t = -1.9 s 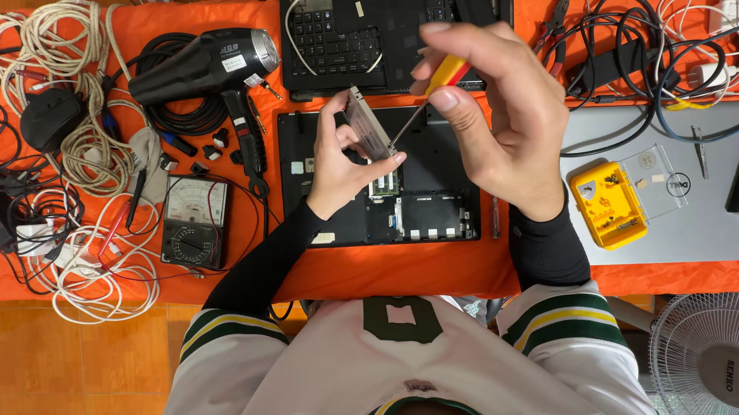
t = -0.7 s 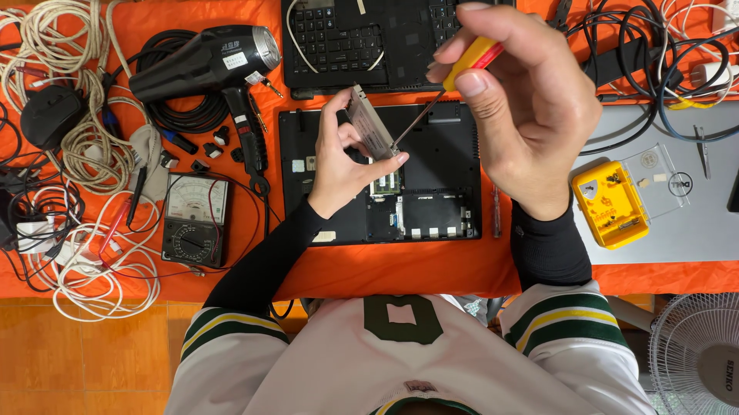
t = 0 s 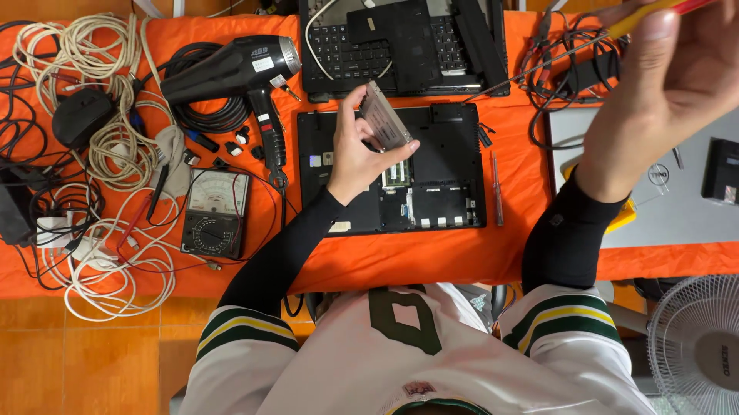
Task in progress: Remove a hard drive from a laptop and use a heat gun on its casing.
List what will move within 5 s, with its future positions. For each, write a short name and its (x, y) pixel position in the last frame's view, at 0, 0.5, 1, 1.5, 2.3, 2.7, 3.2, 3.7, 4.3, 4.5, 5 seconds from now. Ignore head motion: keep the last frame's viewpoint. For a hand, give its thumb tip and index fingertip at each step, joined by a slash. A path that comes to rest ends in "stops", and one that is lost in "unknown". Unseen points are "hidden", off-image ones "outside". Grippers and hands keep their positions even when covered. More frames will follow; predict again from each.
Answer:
silver hard drive in metal caddy: (387, 119) (368, 124) (367, 100) (367, 96) (369, 95) (371, 96) (366, 94) (364, 119) (345, 119) (348, 121) (331, 113)
yellow and red screwdriver: (595, 40) (716, 121) (693, 188) (679, 231) (684, 240) (687, 242) (691, 247) (663, 159) (518, 57) (522, 41) (508, 23)
left hand: (412, 147)/(366, 88) (395, 150)/(348, 90) (385, 138)/(352, 78) (383, 135)/(356, 75) (382, 133)/(358, 76) (385, 135)/(361, 77) (380, 134)/(354, 77) (395, 148)/(338, 93) (304, 111)/(348, 92) (302, 112)/(348, 102) (295, 114)/(337, 103)
right hand: (656, 8)/outside outside/(714, 131) outside (730, 266)/outside (722, 273)/outside (725, 271)/outside (728, 277)/outside (695, 226)/(692, 202) (570, 38)/(577, 26) (565, 9)/outside (548, 1)/outside

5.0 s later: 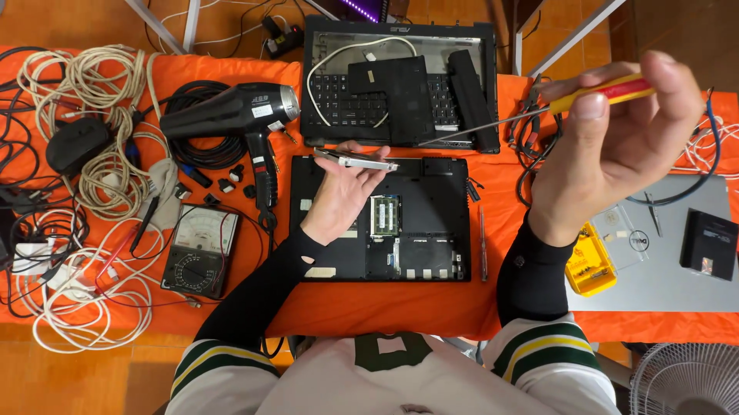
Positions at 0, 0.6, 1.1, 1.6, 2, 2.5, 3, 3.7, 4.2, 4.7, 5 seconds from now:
silver hard drive in metal caddy: (354, 160) (389, 147) (391, 171) (384, 171) (394, 186) (399, 191) (402, 203) stops
yellow and red screwdriver: (543, 110) (567, 88) (569, 91) (567, 89) (533, 105) (537, 101) (492, 133) (467, 137) (453, 148) (446, 149) (451, 141)
left hand: (321, 159)/(361, 150) (369, 157)/(389, 150) (374, 173)/(397, 156) (390, 199)/(376, 130) (408, 232)/(381, 144) (418, 233)/(384, 159) (417, 236)/(390, 167) (416, 243)/(390, 171) (409, 240)/(393, 170) (410, 240)/(392, 168) (418, 244)/(390, 165)
right hand: (583, 98)/(632, 76) (556, 109)/(596, 94) (521, 227)/(545, 222) (519, 242)/(544, 237) (525, 238)/(550, 232) (529, 251)/(555, 246) (522, 253)/(546, 246) (469, 134)/(504, 108) (457, 132)/(483, 127) (456, 146)/(470, 107) (466, 123)/(479, 90)

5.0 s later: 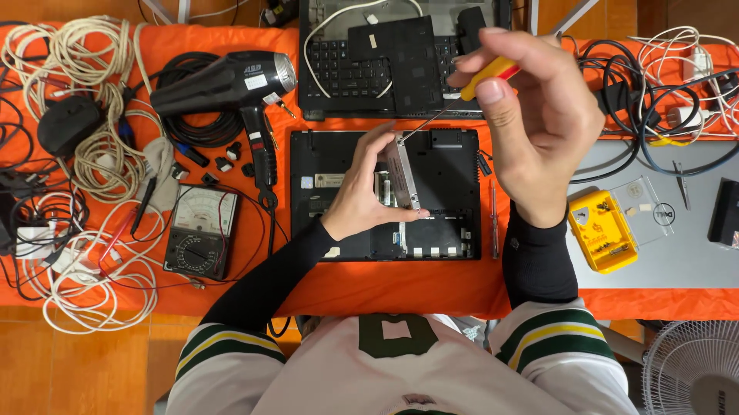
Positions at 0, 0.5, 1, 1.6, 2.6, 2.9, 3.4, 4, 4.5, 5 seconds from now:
yellow and red screwdriver: (460, 98) (451, 105) (443, 109) (434, 112) (443, 110) (438, 115) (435, 118) (449, 116) (451, 111) (451, 108)
left hand: (424, 215)/(393, 131) (420, 214)/(396, 133) (419, 211)/(397, 132) (417, 207)/(394, 129) (415, 201)/(391, 125) stops
right hand: (477, 75)/(493, 34) (442, 102)/(457, 77) (424, 118)/(444, 71) (426, 119)/(429, 77) (446, 101)/(446, 69) (427, 124)/(437, 96) (421, 129)/(430, 93) (445, 106)/(461, 76) (465, 98)/(469, 69) (456, 97)/(472, 60)

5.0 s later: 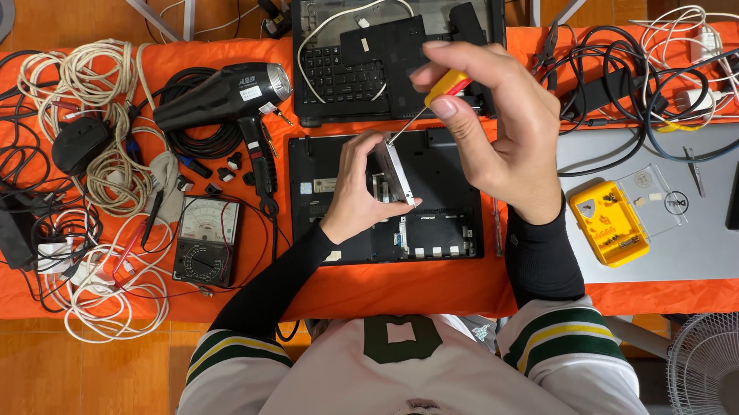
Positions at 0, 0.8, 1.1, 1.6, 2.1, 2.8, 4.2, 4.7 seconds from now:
silver hard drive in metal caddy: (396, 169) (397, 172) (398, 171) (418, 219) (425, 217) (423, 204) (408, 179) (413, 191)
yellow and red screwdriver: (426, 106) (421, 114) (429, 106) (488, 323) (454, 313) (448, 298) (467, 110) (455, 106)
left hand: (414, 202)/(381, 136) (414, 204)/(383, 135) (417, 205)/(384, 134) (432, 238)/(414, 178) (444, 237)/(423, 183) (442, 234)/(420, 172) (428, 208)/(388, 145) (427, 227)/(403, 154)
right hand: (431, 95)/(441, 59) (408, 121)/(426, 75) (431, 92)/(435, 68) (483, 298)/(464, 325) (463, 352)/(451, 340) (453, 354)/(436, 340) (489, 116)/(513, 81) (458, 89)/(490, 74)

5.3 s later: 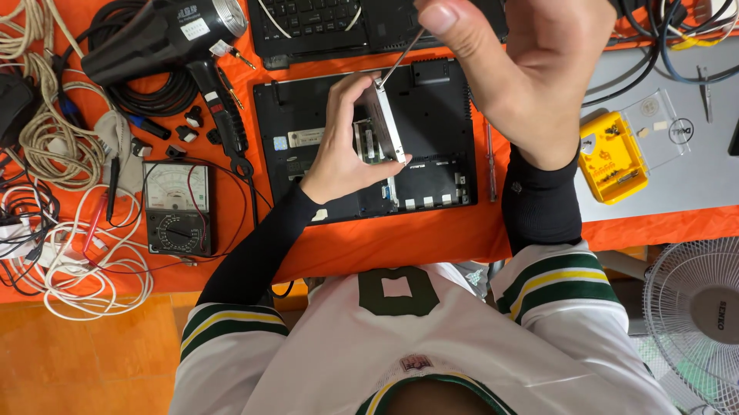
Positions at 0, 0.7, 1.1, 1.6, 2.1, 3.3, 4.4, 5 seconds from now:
silver hard drive in metal caddy: (386, 121) (391, 121) (390, 122) (391, 125) (393, 128) (392, 136) (385, 130) (385, 132)
yellow and red screwdriver: (420, 32) (399, 30) (395, 30) (397, 32) (406, 47) (420, 47) (411, 45) (421, 31)
left hand: (405, 158)/(369, 76) (408, 165)/(374, 76) (406, 164)/(375, 77) (407, 163)/(377, 81) (405, 163)/(375, 82) (402, 174)/(373, 96) (401, 165)/(388, 114) (400, 165)/(391, 116)
right hand: (443, 20)/(452, 9) (396, 20)/outside (384, 27)/outside (394, 27)/outside (393, 43)/outside (416, 43)/outside (402, 48)/outside (441, 11)/(451, 0)

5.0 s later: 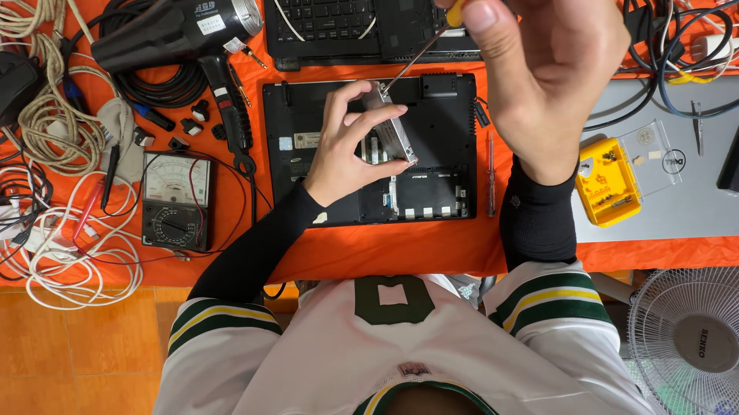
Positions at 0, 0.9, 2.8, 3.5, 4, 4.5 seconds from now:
silver hard drive in metal caddy: (393, 127) (396, 130) (418, 88) stops
yellow and red screwdriver: (445, 28) (440, 42) hidden (715, 233) (698, 245) (697, 251)
left hand: (405, 162)/(401, 112) (407, 166)/(403, 115) (428, 133)/(415, 68) stops
right hand: (468, 8)/outside (442, 24)/(471, 9) outside outside (730, 278)/outside (724, 283)/outside

